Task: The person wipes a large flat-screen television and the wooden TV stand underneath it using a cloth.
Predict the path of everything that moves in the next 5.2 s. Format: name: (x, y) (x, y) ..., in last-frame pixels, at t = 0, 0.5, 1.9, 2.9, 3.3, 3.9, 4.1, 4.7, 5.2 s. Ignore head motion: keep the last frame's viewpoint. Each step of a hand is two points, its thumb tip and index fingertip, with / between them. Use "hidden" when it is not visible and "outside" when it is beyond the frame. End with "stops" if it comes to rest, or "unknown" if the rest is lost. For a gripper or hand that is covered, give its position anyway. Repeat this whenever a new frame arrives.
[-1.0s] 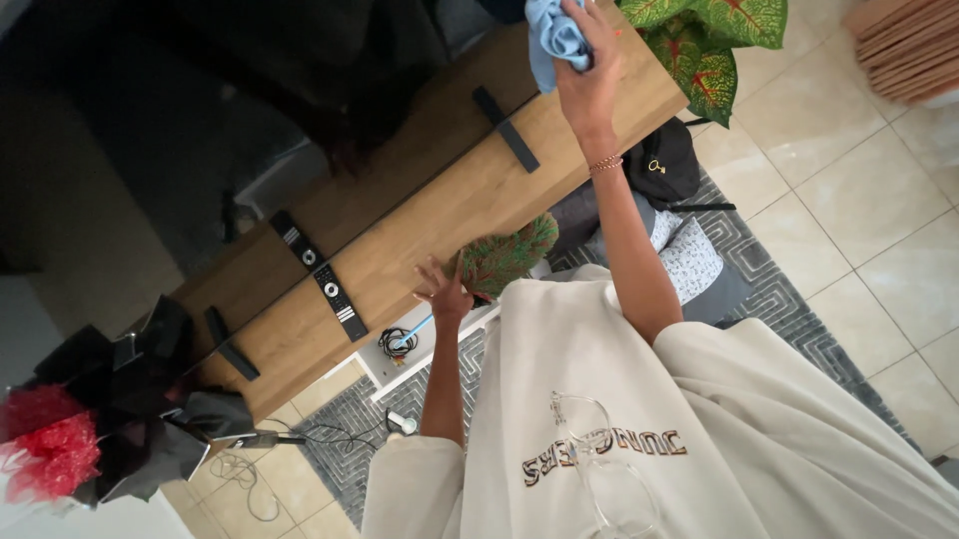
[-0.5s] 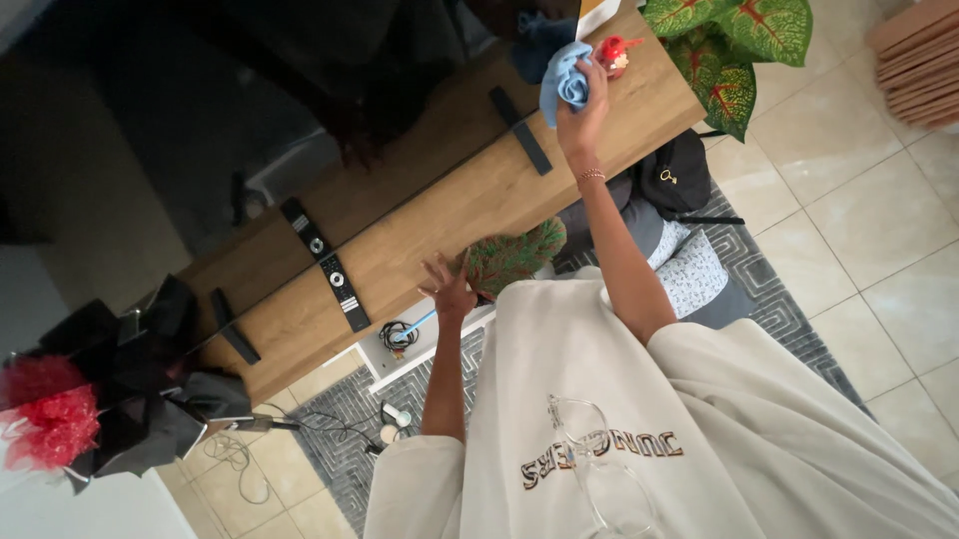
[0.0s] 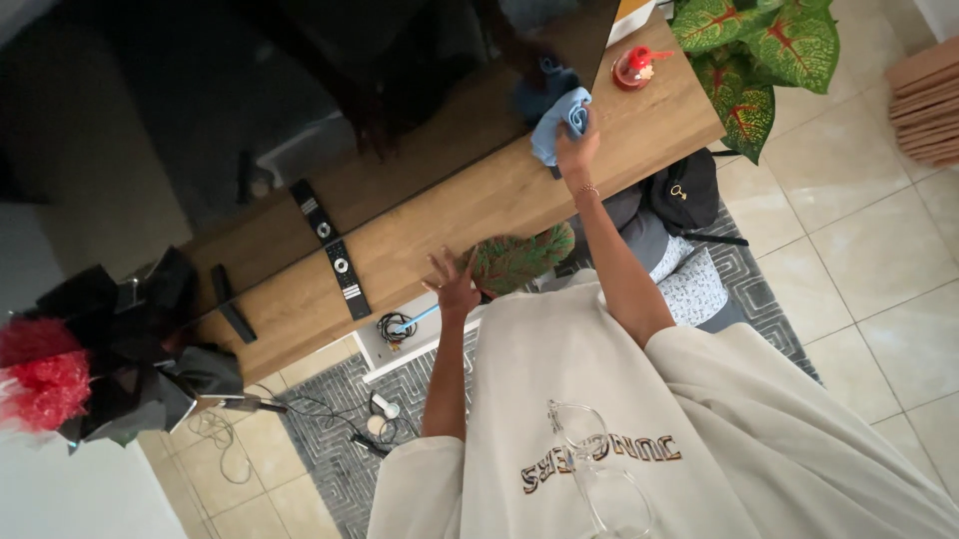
light blue cloth: (560, 126) (505, 153) (606, 78) (597, 95) (626, 25) outside outside (573, 85) (517, 148)
right hand: (560, 121)/(579, 102) (508, 151)/(519, 135) (607, 75)/(626, 40) (598, 99)/(614, 71) (612, 37)/outside outside outside (561, 96)/(578, 69) (525, 173)/(519, 138)

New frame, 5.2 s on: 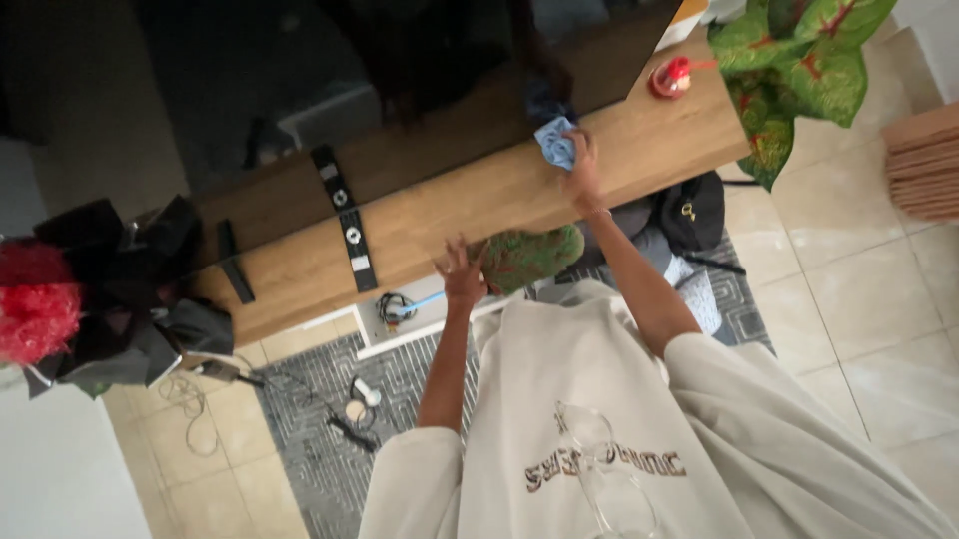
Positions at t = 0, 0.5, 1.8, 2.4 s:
light blue cloth: (556, 142) (527, 166) (594, 166) (594, 166)
green fluffy duster with blue handle: (529, 258) (529, 258) (552, 249) (705, 245)
left hand: (489, 282)/(488, 245) (487, 284)/(478, 244) (515, 277)/(507, 260) (643, 292)/(645, 276)
right hand: (563, 167)/(563, 132) (527, 200)/(524, 167) (658, 231)/(667, 221) (624, 318)/(621, 311)

